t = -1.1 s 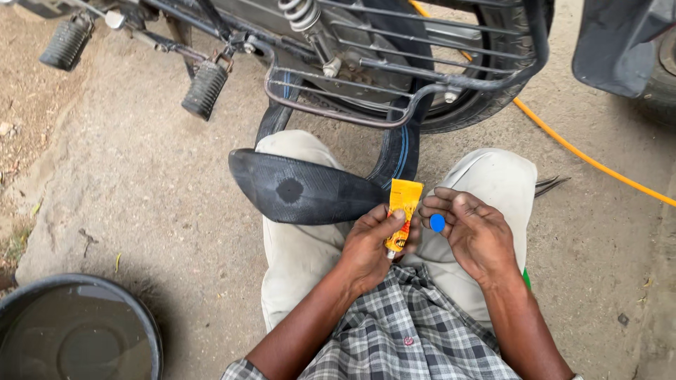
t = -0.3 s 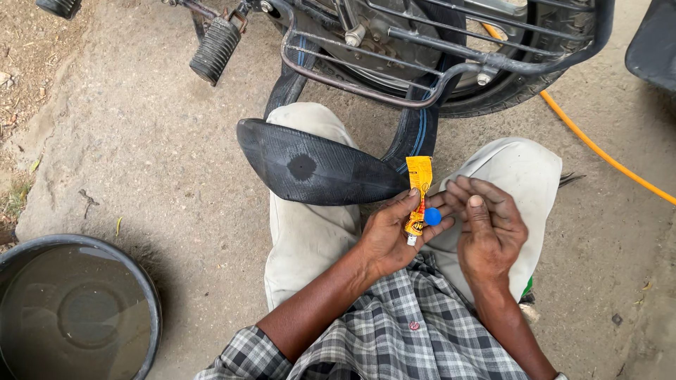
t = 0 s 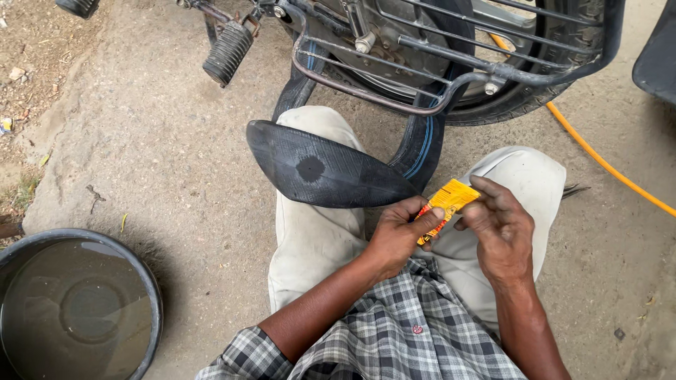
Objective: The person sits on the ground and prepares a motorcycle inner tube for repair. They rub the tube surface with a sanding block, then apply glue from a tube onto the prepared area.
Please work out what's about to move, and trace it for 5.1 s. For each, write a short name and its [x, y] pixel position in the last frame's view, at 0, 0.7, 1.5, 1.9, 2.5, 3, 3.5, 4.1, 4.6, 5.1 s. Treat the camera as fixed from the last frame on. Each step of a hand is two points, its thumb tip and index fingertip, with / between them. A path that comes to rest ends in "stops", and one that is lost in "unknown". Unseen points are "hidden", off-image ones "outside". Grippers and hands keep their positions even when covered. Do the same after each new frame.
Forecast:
yellow glue tube: [443, 208] [483, 219] [432, 221] [435, 217] [433, 224] [482, 231] [504, 234] [495, 231] [487, 236] [498, 232]
left hand: [443, 209]/[445, 216] [431, 237]/[427, 219] [391, 239]/[392, 214] [383, 236]/[393, 214] [405, 253]/[412, 223] [428, 230]/[441, 220] [444, 242]/[448, 227] [421, 225]/[431, 223] [424, 237]/[429, 234] [428, 230]/[428, 244]
right hand: [467, 207]/[472, 184] [489, 225]/[487, 212] [433, 221]/[425, 210] [438, 220]/[423, 212] [440, 227]/[426, 221] [478, 234]/[473, 221] [493, 238]/[491, 226] [488, 235]/[485, 223] [478, 241]/[472, 229] [492, 238]/[485, 231]

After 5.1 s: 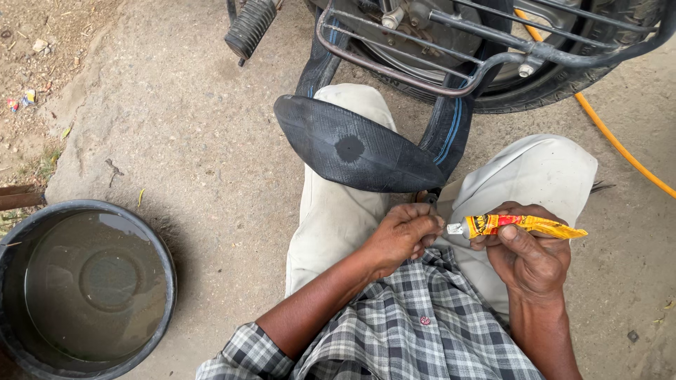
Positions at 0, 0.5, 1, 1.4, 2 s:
yellow glue tube: [514, 225] [511, 227] [498, 233] [520, 216] [463, 200]
left hand: [440, 220]/[439, 234] [450, 235]/[453, 218] [434, 230]/[431, 228] [433, 231]/[428, 234] [408, 225]/[405, 207]
right hand: [508, 230]/[501, 223] [500, 231]/[496, 221] [488, 236]/[485, 225] [517, 219]/[510, 212] [460, 203]/[452, 195]

